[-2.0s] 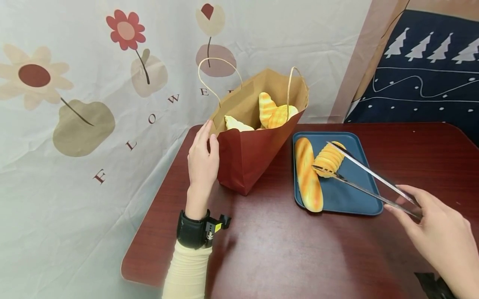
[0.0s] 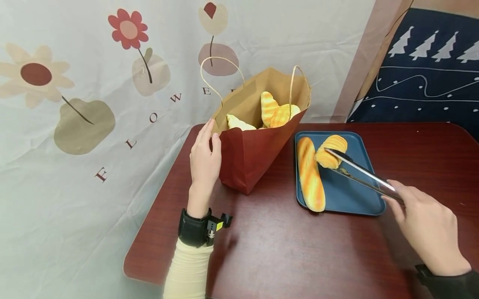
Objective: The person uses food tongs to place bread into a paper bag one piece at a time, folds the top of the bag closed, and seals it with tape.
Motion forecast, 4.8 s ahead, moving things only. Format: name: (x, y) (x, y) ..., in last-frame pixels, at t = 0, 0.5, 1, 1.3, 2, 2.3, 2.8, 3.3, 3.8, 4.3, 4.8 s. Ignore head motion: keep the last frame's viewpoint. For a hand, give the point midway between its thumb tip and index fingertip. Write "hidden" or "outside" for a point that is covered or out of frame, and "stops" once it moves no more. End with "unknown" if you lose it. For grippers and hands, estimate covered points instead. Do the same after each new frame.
metal food tongs: (364, 177) (372, 168) (380, 155) (383, 147) (336, 138) (311, 135) (355, 165) (360, 212) (353, 209) (357, 211) (386, 181)
short ridged bread roll: (331, 152) (332, 134) (334, 114) (331, 100) (276, 85) (269, 108) (247, 117) stops
long baguette: (310, 174) (310, 174) (310, 174) (310, 174) (310, 174) (310, 174) (310, 174) (310, 174) (306, 172) (307, 170) (331, 141)
right hand: (394, 191) (401, 179) (417, 169) (422, 167) (372, 154) (343, 152) (381, 189) (386, 231) (376, 230) (382, 233) (410, 210)

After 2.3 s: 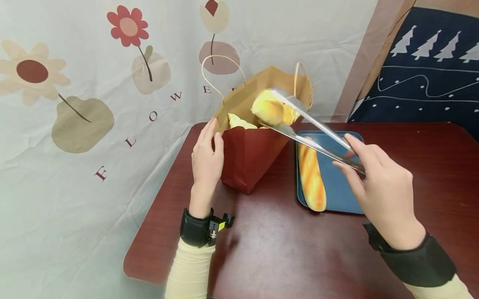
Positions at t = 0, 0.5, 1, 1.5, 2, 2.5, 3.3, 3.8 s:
metal food tongs: (314, 135) (358, 165) (361, 212) (355, 209) (358, 211) (388, 181) (396, 101) hidden
short ridged bread roll: (271, 107) (248, 116) stops
long baguette: (311, 174) (311, 174) (311, 174) (308, 171) (309, 170) (333, 141) (333, 36) hidden
right hand: (347, 151) (383, 189) (388, 231) (378, 230) (383, 233) (412, 210) (407, 150) unknown

